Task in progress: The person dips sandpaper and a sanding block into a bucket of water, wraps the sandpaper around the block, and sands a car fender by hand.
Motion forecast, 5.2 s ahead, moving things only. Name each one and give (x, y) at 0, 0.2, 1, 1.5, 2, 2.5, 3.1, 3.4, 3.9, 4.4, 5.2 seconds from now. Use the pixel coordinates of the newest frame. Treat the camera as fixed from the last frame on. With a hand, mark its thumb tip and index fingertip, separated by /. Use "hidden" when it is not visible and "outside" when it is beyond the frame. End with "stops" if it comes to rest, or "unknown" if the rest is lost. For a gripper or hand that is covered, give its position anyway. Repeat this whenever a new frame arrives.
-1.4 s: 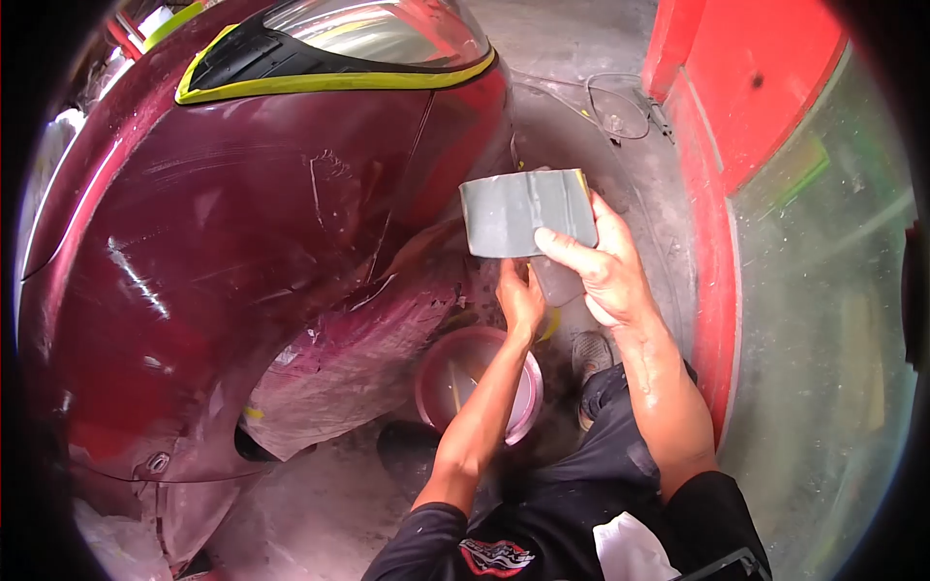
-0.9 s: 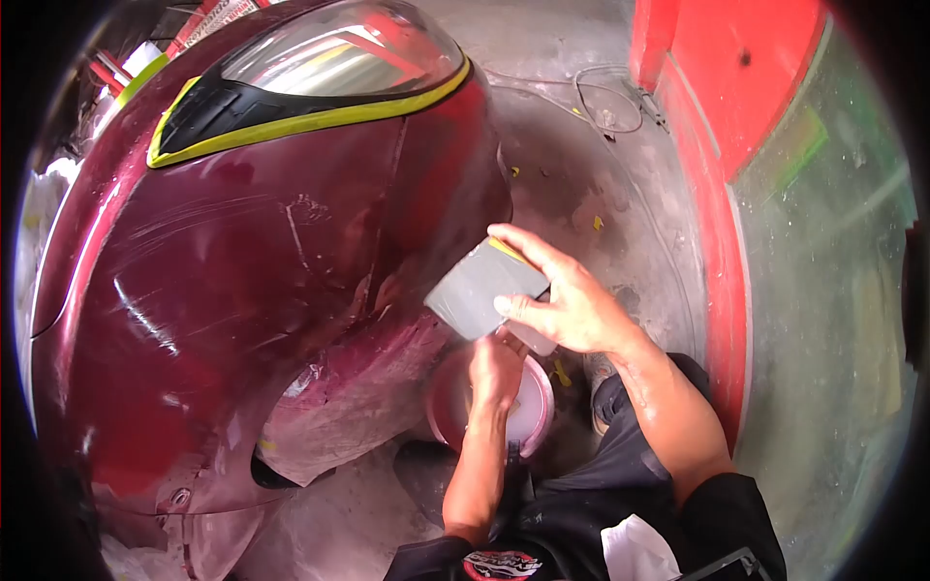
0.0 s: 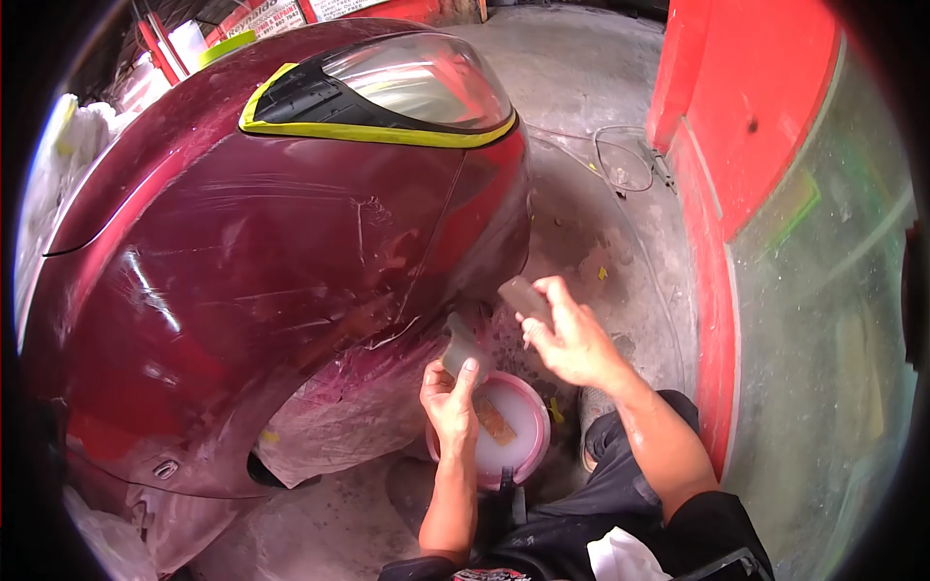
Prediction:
grey sandpaper sheet with yellow backing: (464, 350) (462, 342) (499, 337) (463, 351) (470, 350) (470, 348) (465, 346) (482, 367) (492, 431) (487, 381) (383, 285)
dark brown sanding block: (526, 301) (483, 332) hidden hidden hidden hidden hidden hidden hidden hidden hidden
left hand: (469, 357)/(457, 352) (475, 359)/(469, 341) (517, 376)/(517, 352) (445, 359)/(450, 332) (439, 355)/(455, 323) (398, 387)/(461, 328) (467, 356)/(453, 332) (458, 373)/(455, 349) (461, 410)/(433, 392) (440, 408)/(430, 408) (445, 409)/(436, 412)
right hand: (525, 317)/(531, 283) (488, 344)/(487, 304) (520, 308)/(495, 318) (479, 371)/(475, 328) (471, 372)/(486, 332) (470, 387)/(477, 338) (482, 360)/(473, 346) (468, 399)/(476, 364) (508, 444)/(510, 435) (484, 387)/(490, 369) (369, 279)/(389, 256)

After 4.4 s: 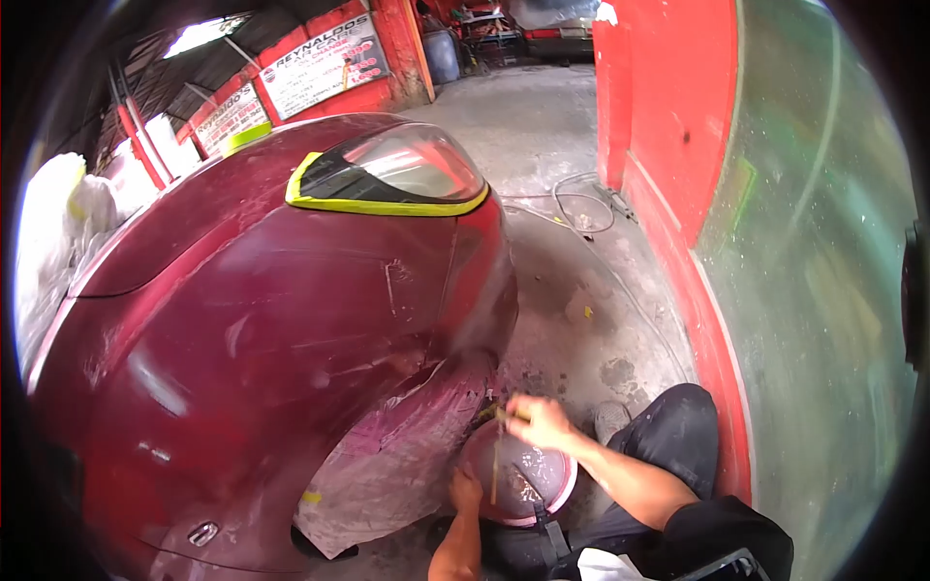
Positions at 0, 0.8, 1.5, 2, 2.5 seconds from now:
grey sandpaper sheet with yellow backing: (509, 414) (413, 329) (425, 301) (426, 261) (425, 335)
right hand: (507, 419)/(509, 404) (401, 326)/(415, 305) (412, 295)/(430, 275) (411, 276)/(425, 257) (418, 359)/(417, 333)

